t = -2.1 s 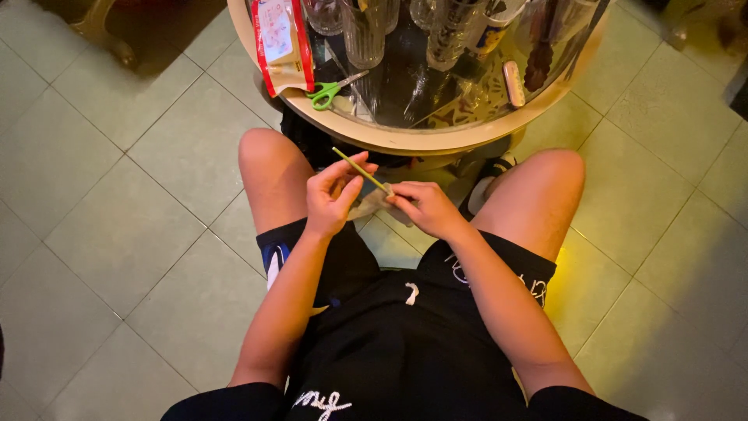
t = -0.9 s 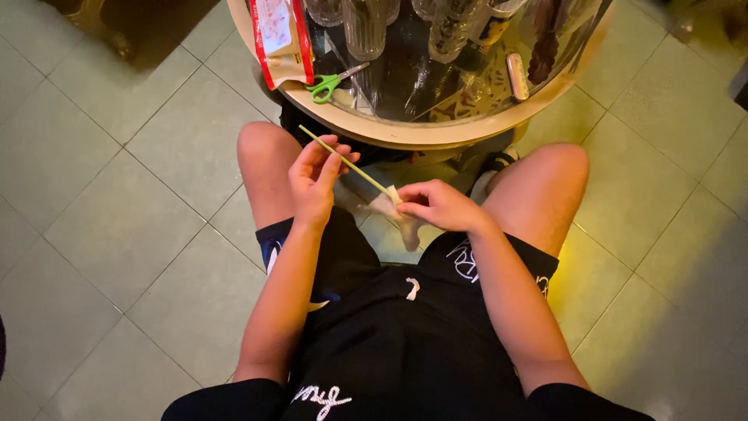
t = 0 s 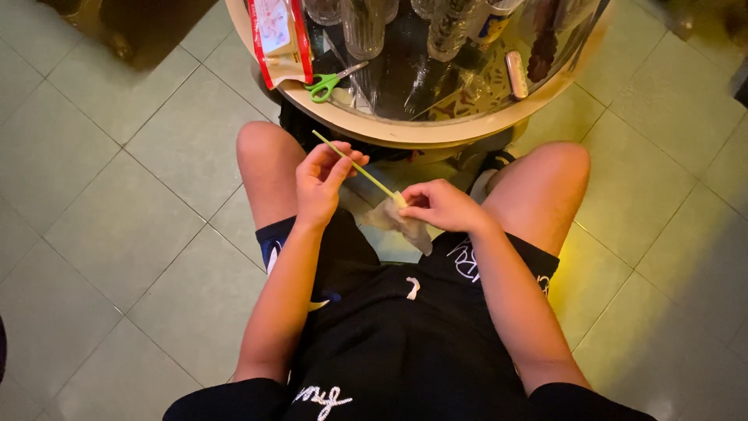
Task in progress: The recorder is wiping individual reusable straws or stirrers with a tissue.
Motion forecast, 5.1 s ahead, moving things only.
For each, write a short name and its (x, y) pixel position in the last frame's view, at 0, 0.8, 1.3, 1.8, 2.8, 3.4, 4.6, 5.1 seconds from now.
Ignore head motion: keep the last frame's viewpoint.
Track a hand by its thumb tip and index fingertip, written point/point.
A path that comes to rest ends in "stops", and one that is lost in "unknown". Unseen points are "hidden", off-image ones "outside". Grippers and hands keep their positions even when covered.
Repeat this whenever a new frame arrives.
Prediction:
pale green chopstick: (356, 165) (356, 166) (351, 167) (439, 129) (449, 153) (444, 145) (452, 152) (452, 148)
white tissue: (400, 218) (388, 201) (402, 216) (398, 177) (508, 125) (453, 133) (496, 134) (440, 151)
left hand: (346, 158)/(347, 146) (351, 160)/(343, 156) (345, 159)/(340, 150) (387, 178)/(378, 161) (381, 179)/(389, 166) (368, 169)/(374, 156) (384, 182)/(389, 168) (367, 165)/(371, 162)
right hand: (402, 215)/(397, 208) (397, 204)/(394, 203) (399, 215)/(394, 209) (414, 173)/(412, 166) (522, 129)/(522, 119) (493, 131)/(492, 125) (518, 130)/(518, 118) (472, 143)/(467, 140)

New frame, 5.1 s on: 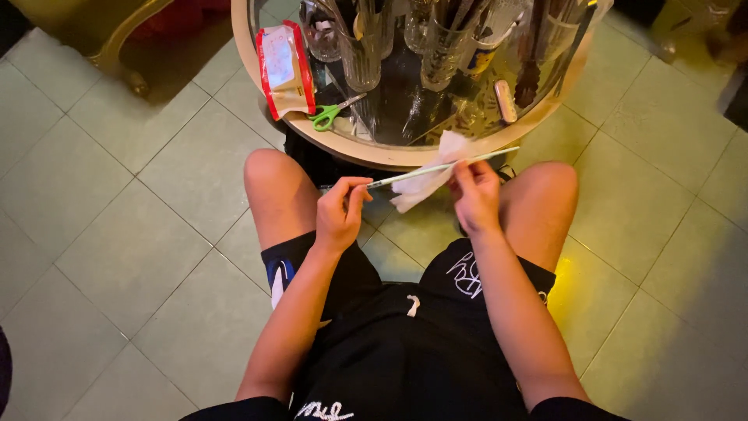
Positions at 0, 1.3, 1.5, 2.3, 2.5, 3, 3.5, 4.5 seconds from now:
pale green chopstick: (442, 167) (447, 165) (448, 167) (455, 161) (452, 160) (435, 169) (452, 158) (442, 172)
white tissue: (432, 171) (439, 162) (406, 181) (416, 171) (413, 173) (476, 149) (407, 174) (456, 142)
left hand: (363, 186)/(366, 182) (372, 195)/(374, 198) (379, 201)/(372, 195) (382, 200)/(381, 196) (384, 200)/(380, 194) (375, 193)/(372, 185) (385, 204)/(382, 199) (381, 201)/(375, 194)
right hand: (462, 162)/(457, 160) (454, 165)/(451, 163) (420, 182)/(420, 182) (428, 179)/(425, 171) (435, 172)/(434, 167) (495, 148)/(490, 139) (432, 174)/(428, 167) (483, 149)/(482, 141)

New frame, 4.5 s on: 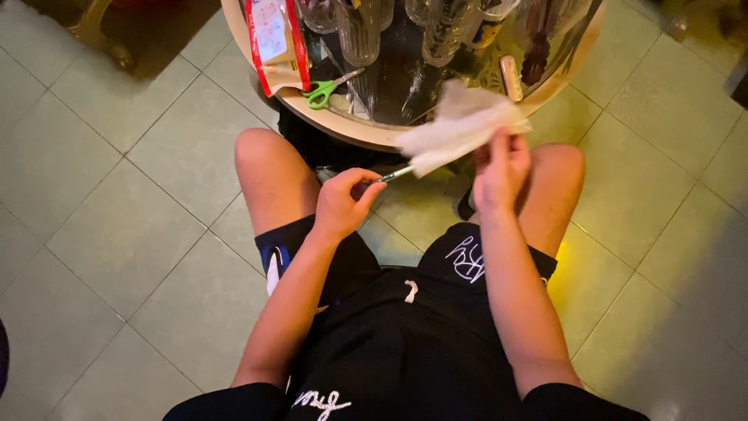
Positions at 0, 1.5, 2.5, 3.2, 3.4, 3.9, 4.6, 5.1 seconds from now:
pale green chopstick: (446, 156) (466, 144) (418, 118) (380, 110) (389, 109) stops
white tissue: (462, 124) (404, 171) (394, 178) (426, 179) (442, 165) (462, 165) (465, 156) (430, 156)
tan wooden chopstick: hidden hidden hidden hidden hidden hidden outside (438, 72)
left hand: (383, 185)/(377, 178) (386, 186)/(385, 182) (381, 185)/(378, 175) (380, 106)/(381, 106) (395, 109)/(388, 109) outside outside (406, 221)/(409, 217)
right hand: (490, 131)/(490, 123) (421, 170)/(421, 164) (406, 178)/(401, 173) (438, 167)/(432, 170) (474, 155)/(464, 154) (500, 146)/(483, 140) (506, 144)/(480, 132) (464, 151)/(443, 144)

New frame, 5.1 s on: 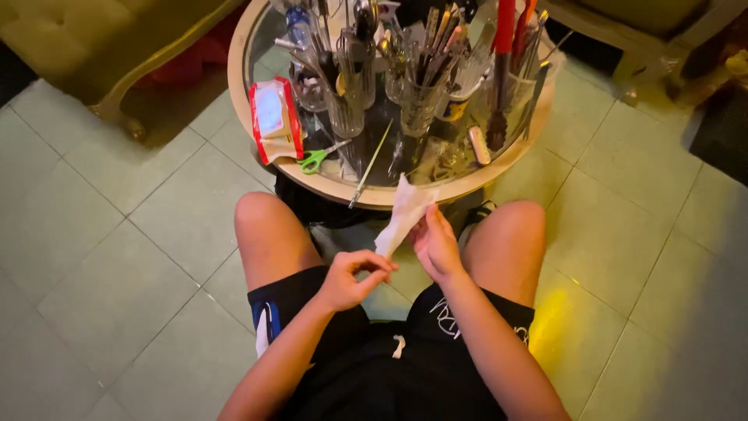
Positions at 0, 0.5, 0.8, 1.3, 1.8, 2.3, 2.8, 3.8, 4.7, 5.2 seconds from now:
white tissue: (406, 212) (409, 219) (406, 220) (451, 212) (447, 205) (381, 244) (375, 240) (372, 259) (373, 242) (393, 237)
tan wooden chopstick: (400, 144) (404, 187) (409, 191) (428, 227) (409, 218) (300, 274) (291, 292) (275, 323) (299, 283) (355, 248)
left hand: (383, 272)/(387, 269) (373, 256)/(377, 253) (371, 257)/(377, 254) (378, 266)/(384, 264) (357, 243)/(356, 234) (187, 324)/(224, 325) (196, 348)/(220, 342) (153, 403)/(191, 374) (190, 334)/(220, 335) (319, 274)/(311, 268)
right hand: (435, 207)/(416, 201) (443, 207)/(417, 199) (416, 223)/(409, 209) (464, 195)/(466, 186) (468, 200)/(467, 189) (397, 224)/(393, 214) (394, 229)/(391, 216) (395, 244)/(387, 237) (390, 227)/(383, 217) (407, 224)/(403, 211)

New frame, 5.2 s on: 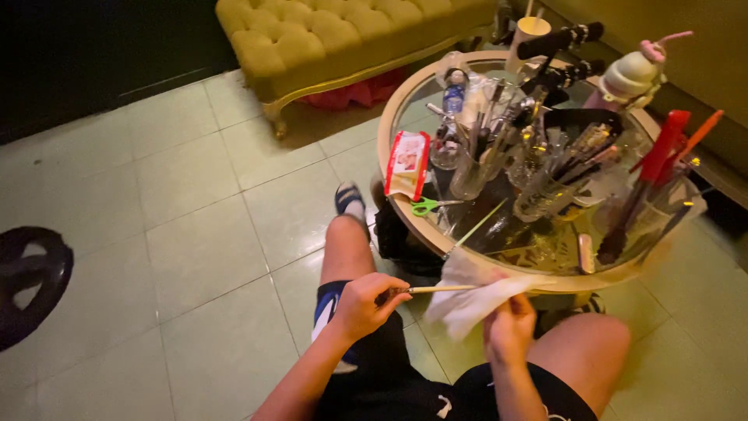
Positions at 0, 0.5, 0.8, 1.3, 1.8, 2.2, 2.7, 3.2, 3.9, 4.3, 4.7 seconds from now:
white tissue: (477, 295) (535, 274) (535, 275) (461, 289) (529, 277) (460, 280) (530, 282) (520, 271) (465, 285) (539, 280) (478, 286)
tan wooden chopstick: (450, 288) (496, 278) (493, 279) (504, 274) (494, 282) (495, 262) (489, 286) (492, 282) (498, 271) (497, 285) (501, 272)
left hand: (407, 296)/(403, 287) (441, 292)/(441, 279) (435, 294)/(436, 286) (444, 301)/(444, 293) (443, 298)/(443, 290) (441, 302)/(440, 294) (440, 306)/(434, 292) (440, 298)/(441, 289) stops
right hand: (497, 288)/(496, 274) (556, 272)/(555, 268) (549, 273)/(543, 268) (480, 286)/(477, 277) (545, 274)/(544, 265) (479, 278)/(477, 273) (548, 274)/(542, 267) (543, 270)/(543, 264) (482, 283)/(480, 274) (563, 274)/(561, 266) (484, 288)/(483, 279)

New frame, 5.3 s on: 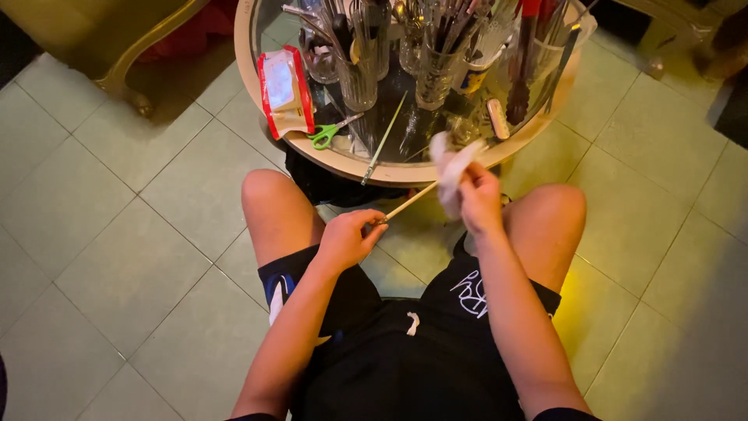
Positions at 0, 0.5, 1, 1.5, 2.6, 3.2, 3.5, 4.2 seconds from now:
white tissue: (452, 170) (469, 176) (417, 194) (474, 167) (412, 194) (460, 167) (413, 190) (422, 187)
left hand: (385, 228)/(382, 219) (389, 228)/(388, 219) (381, 216)/(383, 206) (379, 214)/(378, 204) (379, 216)/(380, 208) (372, 212)/(372, 201) (369, 210)/(375, 198) (371, 208)/(369, 194)
right hand: (456, 169)/(453, 158) (490, 161)/(489, 153) (431, 192)/(430, 183) (488, 162)/(489, 150) (422, 195)/(417, 187) (471, 164)/(466, 158) (436, 179)/(431, 173) (429, 188)/(424, 179)

